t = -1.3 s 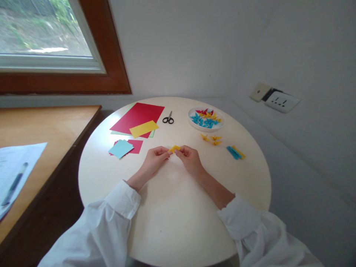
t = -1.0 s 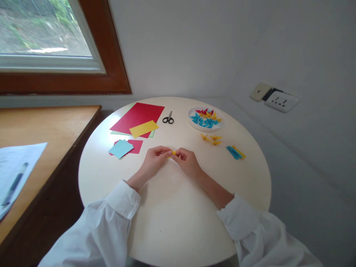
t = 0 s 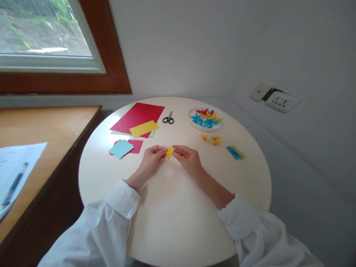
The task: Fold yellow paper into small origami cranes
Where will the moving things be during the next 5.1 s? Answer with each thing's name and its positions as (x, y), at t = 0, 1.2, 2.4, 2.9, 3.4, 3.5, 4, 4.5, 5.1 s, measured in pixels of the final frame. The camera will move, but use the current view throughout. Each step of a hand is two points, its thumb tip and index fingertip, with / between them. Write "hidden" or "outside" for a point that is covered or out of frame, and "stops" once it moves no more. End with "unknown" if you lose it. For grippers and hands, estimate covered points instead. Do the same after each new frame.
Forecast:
left hand: (169, 149)/(167, 154) (172, 152)/(170, 151) (171, 151)/(170, 152) (170, 153)/(169, 151) (170, 152)/(172, 151) stops
right hand: (173, 154)/(171, 147) (175, 154)/(172, 152) (175, 151)/(174, 151) (175, 152)/(179, 152) (175, 152)/(172, 151) stops

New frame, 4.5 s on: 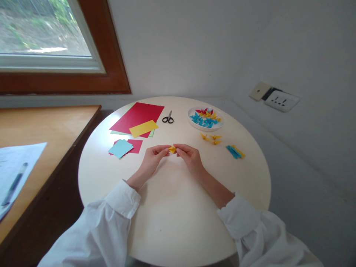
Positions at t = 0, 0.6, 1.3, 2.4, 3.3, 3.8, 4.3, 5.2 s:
small folded yellow origami paper: (172, 150) (173, 152) (172, 152) (172, 152) (174, 155) (176, 158) (177, 157) (175, 152)
left hand: (170, 151)/(173, 148) (171, 151)/(173, 150) (171, 152)/(171, 150) (170, 151)/(170, 153) (174, 152)/(174, 161) (176, 154)/(174, 164) (177, 154)/(174, 165) (173, 152)/(169, 161)
right hand: (176, 150)/(173, 146) (174, 153)/(173, 149) (173, 153)/(173, 151) (171, 155)/(172, 158) (174, 150)/(178, 160) (173, 151)/(180, 163) (174, 150)/(180, 162) (173, 153)/(174, 159)

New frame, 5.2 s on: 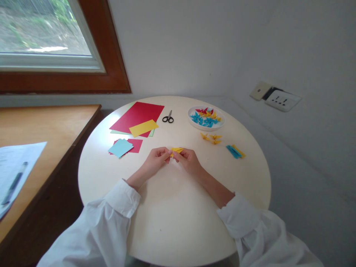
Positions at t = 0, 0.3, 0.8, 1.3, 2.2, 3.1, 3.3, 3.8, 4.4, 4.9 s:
left hand: (173, 151)/(169, 161) (173, 151)/(171, 151) (169, 150)/(170, 150) (173, 152)/(173, 149) (174, 152)/(172, 152) (174, 153)/(172, 152) (174, 153)/(172, 152) (172, 153)/(172, 153) stops
right hand: (173, 152)/(174, 158) (172, 152)/(176, 160) (173, 154)/(174, 146) (173, 152)/(175, 149) stops

